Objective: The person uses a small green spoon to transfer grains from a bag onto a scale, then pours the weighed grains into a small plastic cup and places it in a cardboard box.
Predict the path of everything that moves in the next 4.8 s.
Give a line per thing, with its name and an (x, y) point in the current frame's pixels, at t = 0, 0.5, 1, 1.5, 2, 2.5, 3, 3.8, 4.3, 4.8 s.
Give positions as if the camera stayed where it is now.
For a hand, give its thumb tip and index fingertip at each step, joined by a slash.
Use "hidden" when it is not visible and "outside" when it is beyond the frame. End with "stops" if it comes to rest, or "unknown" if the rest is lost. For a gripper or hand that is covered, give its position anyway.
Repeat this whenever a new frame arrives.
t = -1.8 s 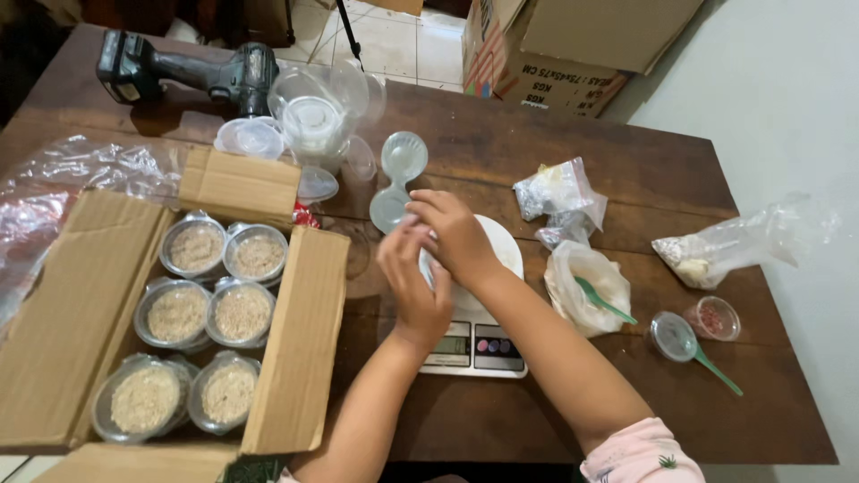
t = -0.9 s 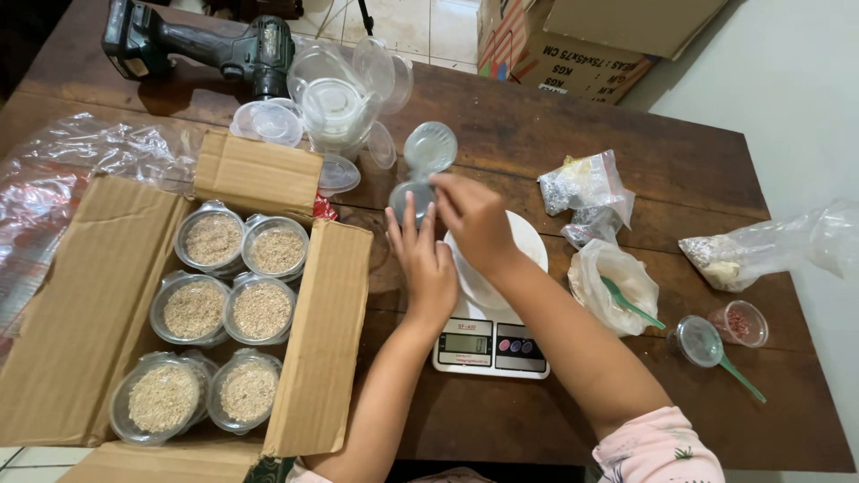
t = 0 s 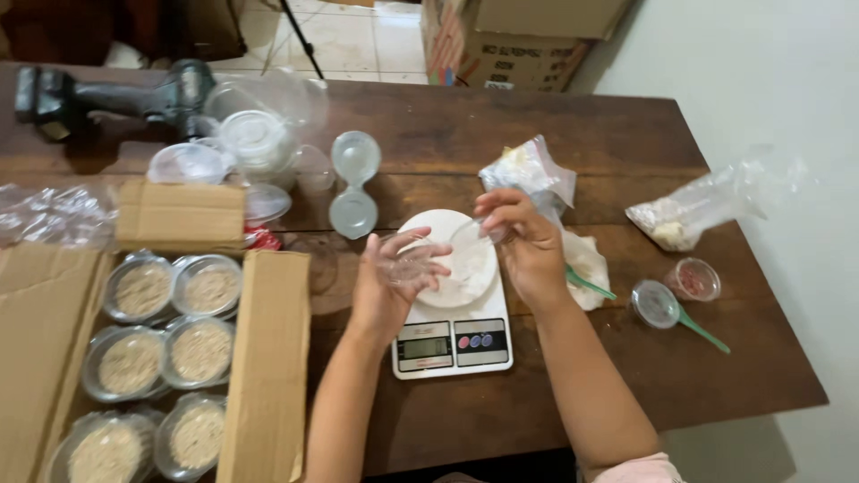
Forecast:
small clear plastic cup with hinged lid: (419, 260) (450, 282) (462, 271) (457, 273) (444, 266) stops
small green plastic spoon: (587, 283) (587, 283) (587, 283) (587, 283) (587, 283) (582, 275) (593, 283) (591, 265) (581, 271) (588, 271)
left hand: (370, 236)/(428, 228) (412, 264)/(455, 252) (449, 280)/(457, 244) (464, 303)/(451, 243) (453, 286)/(428, 231) (461, 286)/(433, 233) stops
right hand: (491, 220)/(485, 225) (507, 224)/(493, 208) (484, 235)/(498, 207) (487, 234)/(508, 198) (614, 268)/(619, 261) (606, 295)/(610, 276) (606, 301)/(599, 298) (596, 285)/(594, 283) (594, 288)/(587, 289) (601, 290)/(593, 291)

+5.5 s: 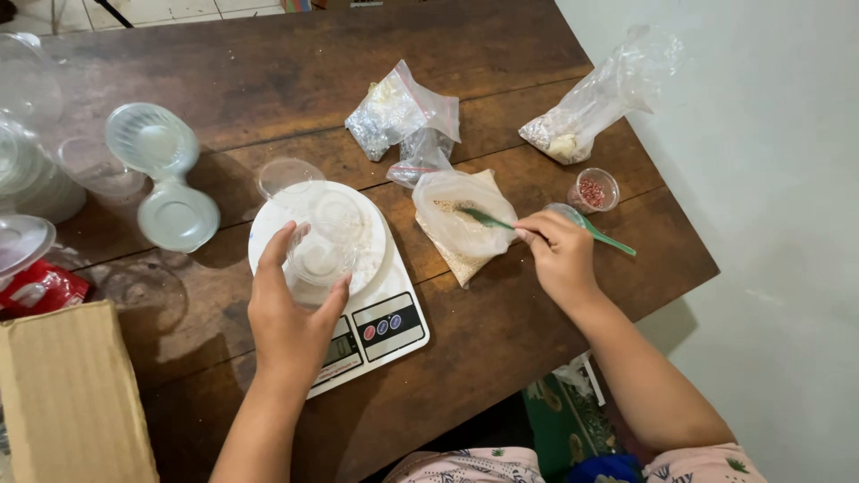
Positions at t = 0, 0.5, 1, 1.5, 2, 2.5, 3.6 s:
small green plastic spoon: (494, 221) (481, 220) (493, 211) (503, 206) (389, 224) (331, 230) (331, 226)
right hand: (517, 228)/(512, 228) (491, 220)/(487, 215) (526, 211)/(523, 206) (543, 203)/(539, 199) (434, 207)/(430, 202) (373, 239)/(360, 240) (373, 244)/(359, 238)

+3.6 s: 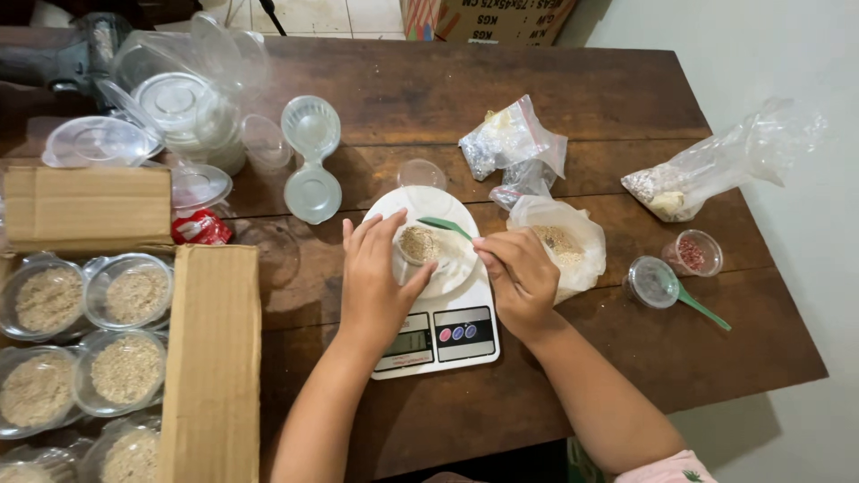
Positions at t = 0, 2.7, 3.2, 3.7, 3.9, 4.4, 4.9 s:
small green plastic spoon: (454, 227) (455, 242) (444, 250) (458, 241) (450, 239) (468, 237) (611, 227)
right hand: (483, 251)/(472, 243) (474, 263)/(466, 264) (466, 268)/(456, 271) (478, 260)/(469, 257) (469, 264)/(461, 254) (480, 263)/(472, 258) (647, 247)/(633, 239)

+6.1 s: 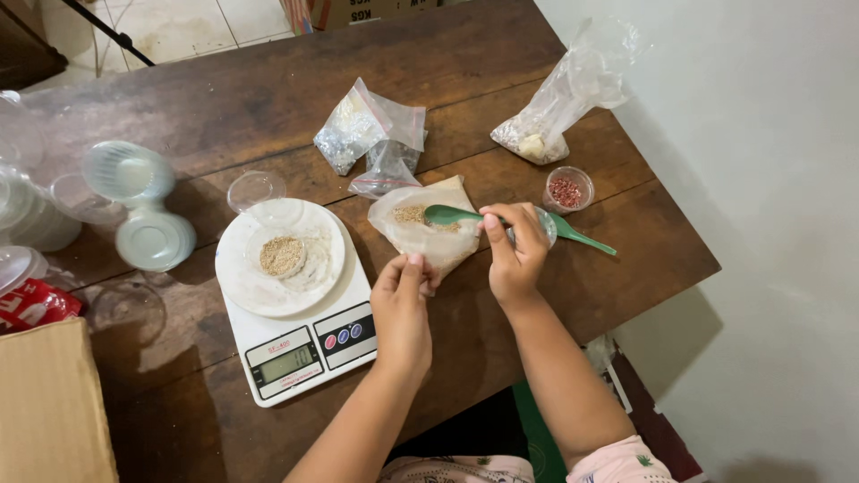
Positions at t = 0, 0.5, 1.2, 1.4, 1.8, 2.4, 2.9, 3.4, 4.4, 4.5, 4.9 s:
small green plastic spoon: (463, 216) (451, 208) (458, 214) (462, 208) (461, 202) (445, 196) (309, 217) (290, 232) (257, 246) (254, 251) (261, 250)
left hand: (417, 257)/(423, 255) (437, 305)/(423, 276) (438, 303)/(421, 270) (441, 304)/(424, 271) (442, 305)/(425, 271) (238, 298)/(246, 282) (213, 281)/(205, 257) (206, 279)/(199, 255) (220, 279)/(222, 258) stops
right hand: (490, 211)/(480, 211) (459, 182)/(457, 191) (469, 192)/(461, 196) (483, 182)/(472, 188) (492, 180)/(481, 182) (479, 171)/(471, 176) (347, 183)/(338, 188) (326, 209)/(317, 212) (281, 252)/(273, 253) stops

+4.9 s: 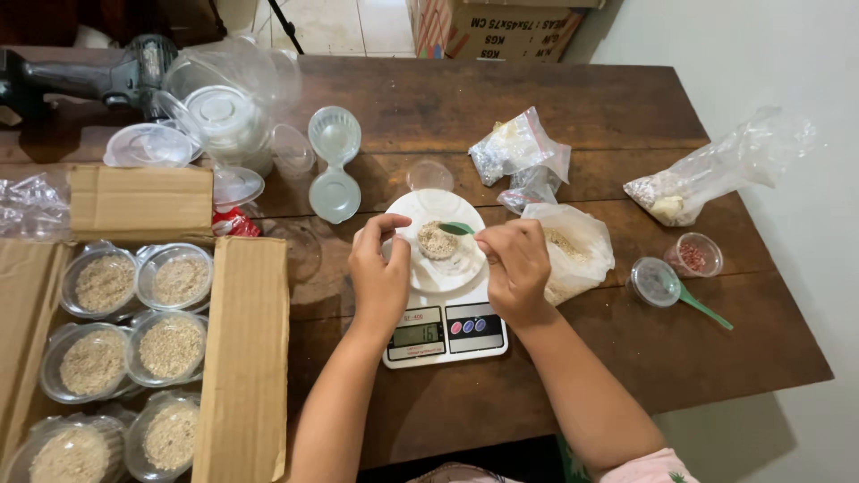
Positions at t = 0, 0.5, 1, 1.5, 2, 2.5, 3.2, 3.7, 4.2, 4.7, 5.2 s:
small green plastic spoon: (464, 229) (455, 236) (560, 214) (610, 243) (604, 248) (581, 255) (605, 243) (605, 240) (530, 209) (468, 222) (456, 229)
left hand: (396, 243)/(406, 226) (398, 245)/(409, 228) (401, 249)/(420, 236) (575, 313)/(579, 311) (562, 333)/(562, 317) (566, 335)/(564, 316) (566, 338)/(564, 319) (497, 305)/(514, 291) (378, 251)/(389, 232) (370, 247)/(383, 229) (371, 247)/(386, 231)
right hand: (480, 241)/(472, 240) (470, 247)/(463, 247) (619, 226)/(598, 224) (638, 230)/(628, 233) (628, 226)/(616, 235) (596, 234)/(587, 243) (645, 231)/(632, 231) (644, 230)/(633, 234) (578, 190)/(564, 194) (501, 207)/(490, 211) (486, 223)/(475, 226)

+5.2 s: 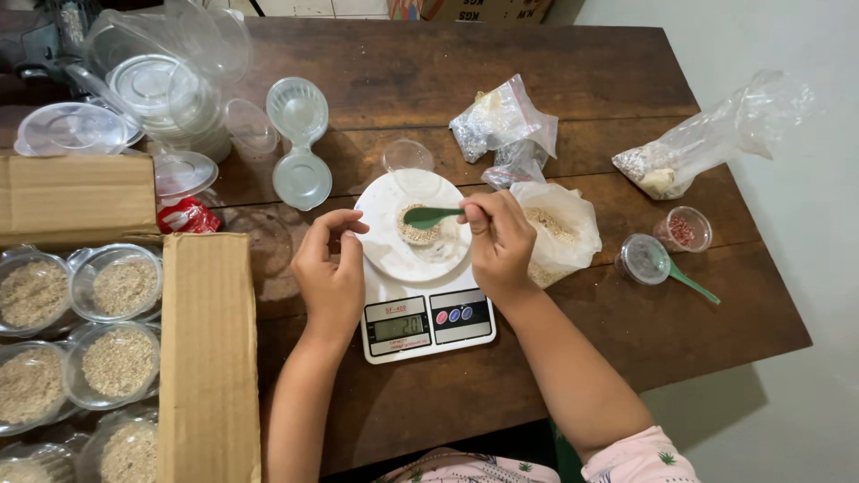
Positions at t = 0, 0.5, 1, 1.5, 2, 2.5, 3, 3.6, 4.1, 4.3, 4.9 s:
small green plastic spoon: (438, 213) (445, 209) (595, 195) (578, 222) (558, 228) (589, 208) (586, 207) (461, 204) (454, 199) (446, 201) (444, 201)
left hand: (345, 236)/(361, 218) (346, 235)/(361, 216) (389, 259)/(414, 255) (571, 334)/(575, 332) (554, 340)/(564, 317) (560, 339)/(571, 324) (488, 311)/(503, 303) (325, 229)/(342, 219) (325, 228)/(342, 220) (327, 227)/(345, 219) (343, 232)/(356, 217)
right hand: (470, 206)/(458, 209) (471, 216)/(461, 215) (653, 186)/(626, 193) (594, 192)/(585, 199) (563, 206)/(558, 215) (625, 181)/(614, 189) (627, 180)/(617, 189) (507, 174)/(491, 182) (494, 184)/(480, 190) (471, 203)/(461, 207) (472, 192)/(460, 197)

